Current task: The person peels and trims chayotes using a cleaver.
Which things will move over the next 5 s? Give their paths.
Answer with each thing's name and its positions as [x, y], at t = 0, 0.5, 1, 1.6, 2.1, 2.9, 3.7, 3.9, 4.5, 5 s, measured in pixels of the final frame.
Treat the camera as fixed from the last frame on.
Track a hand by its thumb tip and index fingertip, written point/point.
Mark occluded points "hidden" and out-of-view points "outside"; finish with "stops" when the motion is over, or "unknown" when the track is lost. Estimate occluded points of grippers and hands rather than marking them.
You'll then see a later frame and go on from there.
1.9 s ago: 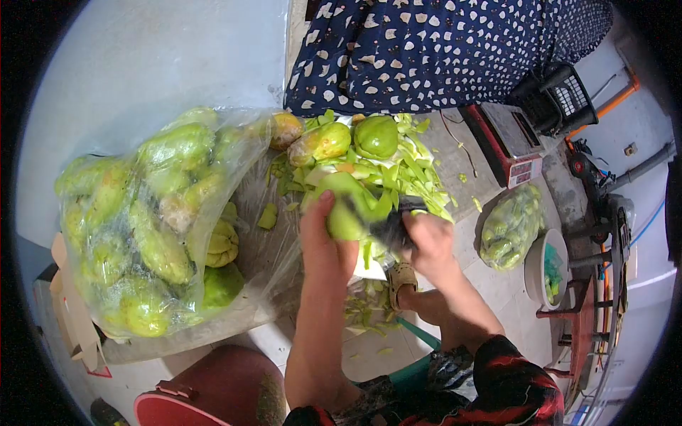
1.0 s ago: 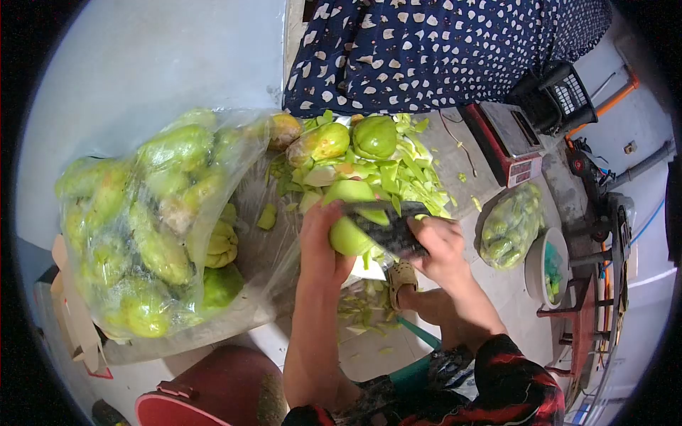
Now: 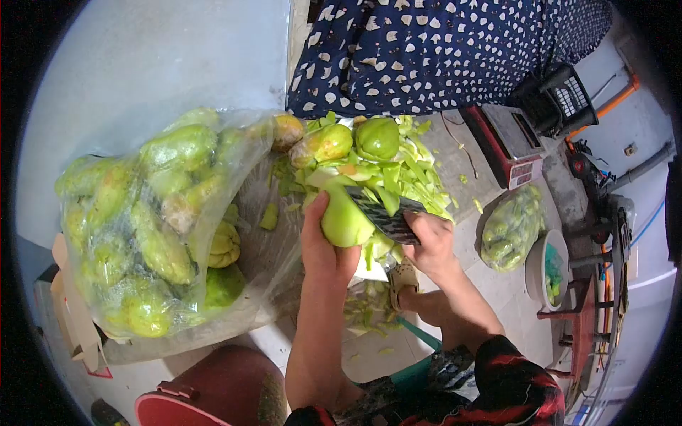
cleaver with black patterned blade: [386, 214] [392, 210] [395, 203] [375, 249] [384, 237] [388, 223] [382, 228] [381, 243] [388, 205] [407, 184]
peeled green chayote: [345, 214] [354, 220] [351, 213] [344, 210] [349, 214] [338, 214] [340, 216] [350, 216] [354, 228] [327, 206]
left hand: [315, 193]/[337, 178] [329, 199]/[352, 186] [317, 193]/[345, 181] [313, 192]/[341, 181] [316, 193]/[342, 181] [298, 191]/[335, 179] [311, 195]/[336, 181] [327, 198]/[348, 182] [329, 209]/[358, 195] [300, 192]/[315, 184]
right hand: [396, 240]/[405, 219] [406, 231]/[409, 216] [410, 226]/[415, 218] [394, 242]/[409, 253] [396, 253]/[403, 231] [401, 232]/[411, 231] [396, 246]/[401, 224] [397, 257]/[405, 234] [408, 221]/[411, 215] [420, 218]/[429, 200]

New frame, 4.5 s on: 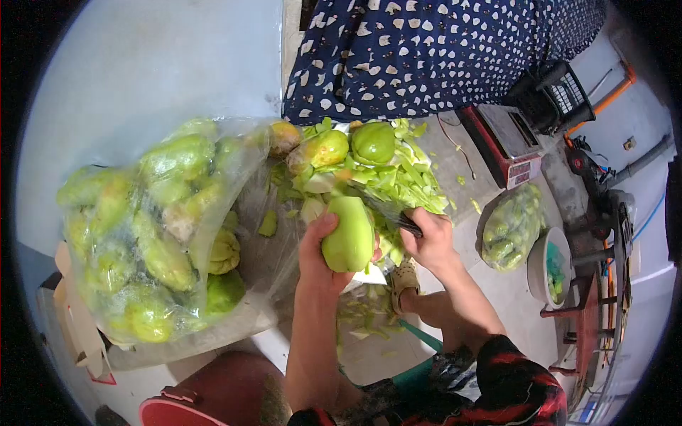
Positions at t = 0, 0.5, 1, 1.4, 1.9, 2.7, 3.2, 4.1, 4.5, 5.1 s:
cleaver with black patterned blade: [384, 210] [402, 188] [394, 195] [371, 233] [365, 235] [365, 240] [388, 225] [387, 220] [377, 220] [371, 223]
peeled green chayote: [348, 233] [323, 212] [324, 204] [322, 219] [322, 221] [335, 229] [352, 232] [364, 234] stops
left hand: [324, 215]/[352, 201] [297, 199]/[311, 190] [302, 200]/[313, 185] [289, 207]/[303, 197] [285, 208]/[302, 197] [307, 207]/[321, 199] [341, 215]/[340, 200] [367, 213]/[359, 196] [369, 214]/[365, 201] [370, 213]/[366, 204]
right hand: [403, 225]/[406, 219] [415, 221]/[423, 204] [407, 221]/[413, 216] [381, 256]/[386, 251] [372, 258]/[378, 252] [366, 257]/[379, 260] [387, 244]/[388, 244] [397, 222]/[396, 236] [392, 226]/[385, 236] [368, 258]/[375, 219]

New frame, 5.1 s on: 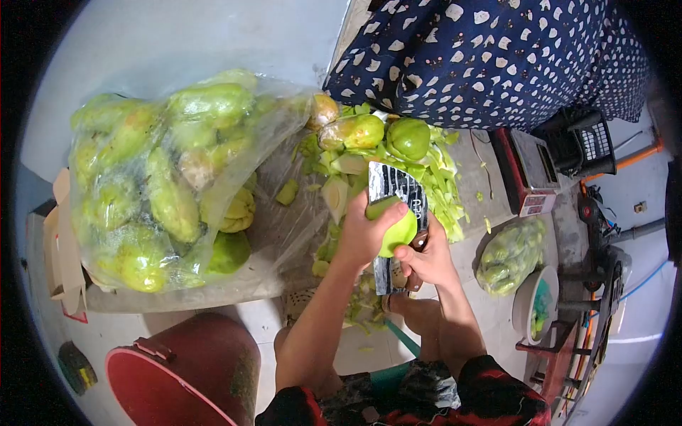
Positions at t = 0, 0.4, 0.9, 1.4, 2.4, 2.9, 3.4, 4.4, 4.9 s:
cleaver with black patterned blade: [400, 215] [391, 214] [385, 214] [382, 214] [394, 222] [422, 189] [422, 188] [393, 232] [396, 228]
peeled green chayote: [393, 226] [390, 223] [386, 221] [385, 222] [372, 216] [341, 210] [333, 196] [340, 203] [360, 211]
peeled chayote half: hidden hidden hidden hidden [398, 218] [418, 171] [344, 160] stops
left hand: [404, 204]/[399, 196] [401, 202]/[395, 195] [394, 199]/[390, 196] [391, 197]/[389, 195] [376, 202]/[380, 186] [314, 183]/[327, 182] [301, 181]/[323, 168] [317, 185]/[346, 164] [341, 188]/[366, 178]
right hand: [391, 249]/[402, 212] [382, 247]/[397, 213] [376, 245]/[392, 215] [374, 244]/[388, 216] [410, 233]/[391, 224] [415, 186]/[423, 186] [434, 188]/[432, 192] [403, 236]/[401, 241] [409, 228]/[407, 236]

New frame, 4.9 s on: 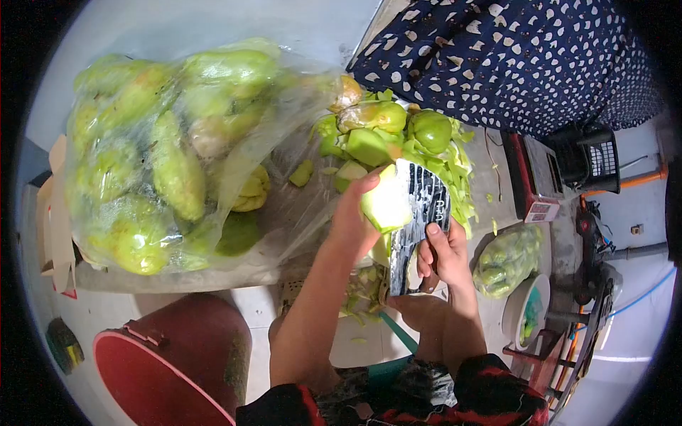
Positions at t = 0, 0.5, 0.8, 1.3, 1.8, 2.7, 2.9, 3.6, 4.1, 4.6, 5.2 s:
cleaver with black patterned blade: [419, 220] [421, 222] [420, 217] [378, 243] [374, 243] [379, 222] [381, 221] [394, 209] [442, 195] [484, 194] [500, 182]
peeled green chayote: [387, 199] [391, 206] [389, 203] [351, 186] [347, 186] [373, 194] [375, 194] [378, 188] [384, 192] [353, 181] [126, 366]
left hand: [370, 173]/[395, 166] [372, 173]/[396, 174] [370, 168]/[394, 169] [313, 170]/[345, 151] [308, 174]/[342, 155] [346, 182]/[371, 165] [353, 182]/[374, 165] [372, 172]/[382, 152] [382, 172]/[396, 157] [327, 157]/[353, 150] [107, 374]/[98, 338]
right hand: [433, 222]/[428, 230] [435, 223]/[428, 229] [434, 223]/[427, 227] [390, 276]/[396, 269] [385, 275]/[390, 266] [384, 256]/[393, 251] [386, 255]/[395, 252] [395, 242]/[406, 243] [437, 216]/[441, 214] [473, 201]/[471, 203] [511, 188]/[509, 190]

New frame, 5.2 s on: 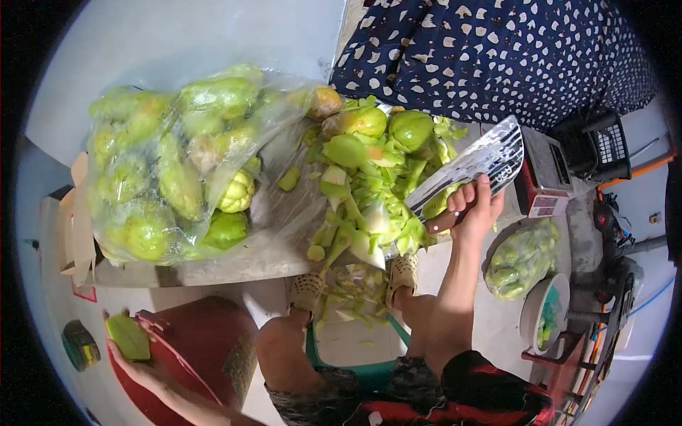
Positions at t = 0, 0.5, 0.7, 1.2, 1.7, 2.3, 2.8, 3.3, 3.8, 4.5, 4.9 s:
cleaver with black patterned blade: [471, 170] [481, 190] [477, 189] [444, 186] [403, 205] [395, 225] [384, 224] [385, 216] [388, 217] [356, 232] [349, 249]
peeled chayote half: [345, 150] [345, 150] [345, 150] [349, 145] [324, 125] [338, 197] [334, 203] [354, 211] [363, 213] [315, 190] [308, 195]
left hand: [109, 339]/[108, 312] [178, 361]/[176, 352] [201, 295]/[183, 277] [345, 162]/[365, 141] [330, 127]/[329, 121] [319, 171]/[348, 164] [315, 176]/[339, 178] [338, 182]/[363, 183] [349, 183]/[369, 179] [282, 181]/[310, 164] [278, 192]/[306, 169]
right hand: [484, 175]/[482, 179] [505, 190]/[497, 195] [500, 190]/[493, 196] [466, 187]/[458, 188] [417, 206]/[411, 201] [404, 227]/[405, 232] [389, 228]/[393, 234] [390, 222]/[391, 228] [394, 221]/[395, 226] [366, 257]/[371, 253] [360, 268]/[362, 260]

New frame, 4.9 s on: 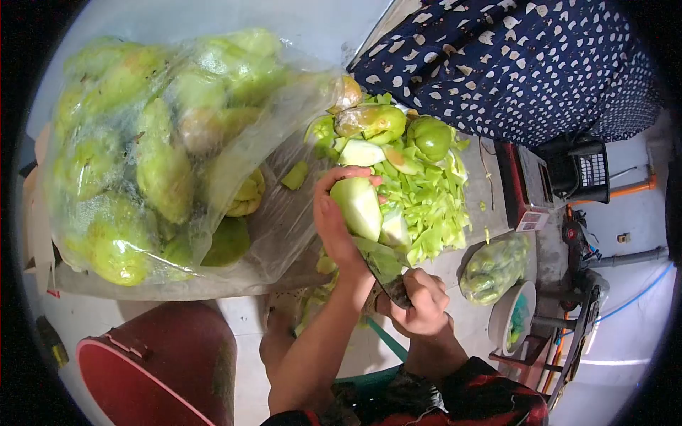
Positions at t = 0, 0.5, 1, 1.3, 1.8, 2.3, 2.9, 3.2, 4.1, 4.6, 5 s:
cleaver with black patterned blade: [385, 268] [395, 258] [397, 253] [408, 239] [438, 232] [451, 224] [432, 238] [433, 237] [436, 230] [431, 231] [430, 228]
peeled chayote half: [357, 208] [382, 214] [395, 216] [401, 214] [407, 208] [384, 201] [382, 212] [390, 216] [400, 221] [404, 230] [406, 225]
left hand: [319, 200]/[349, 172] [352, 204]/[375, 183] [390, 201]/[395, 187] [403, 195]/[406, 177] [423, 217]/[403, 167] [353, 168]/[385, 157] [365, 175]/[399, 172] [375, 180]/[407, 179] [388, 187]/[414, 185] [393, 194]/[407, 190] [393, 189]/[412, 183]
right hand: [395, 289]/[403, 281] [399, 279]/[407, 276] [400, 280]/[410, 274] [411, 266]/[420, 267] [431, 259]/[434, 247] [455, 235]/[456, 238] [442, 247]/[441, 253] [443, 246]/[440, 253] [441, 243]/[436, 245] stops

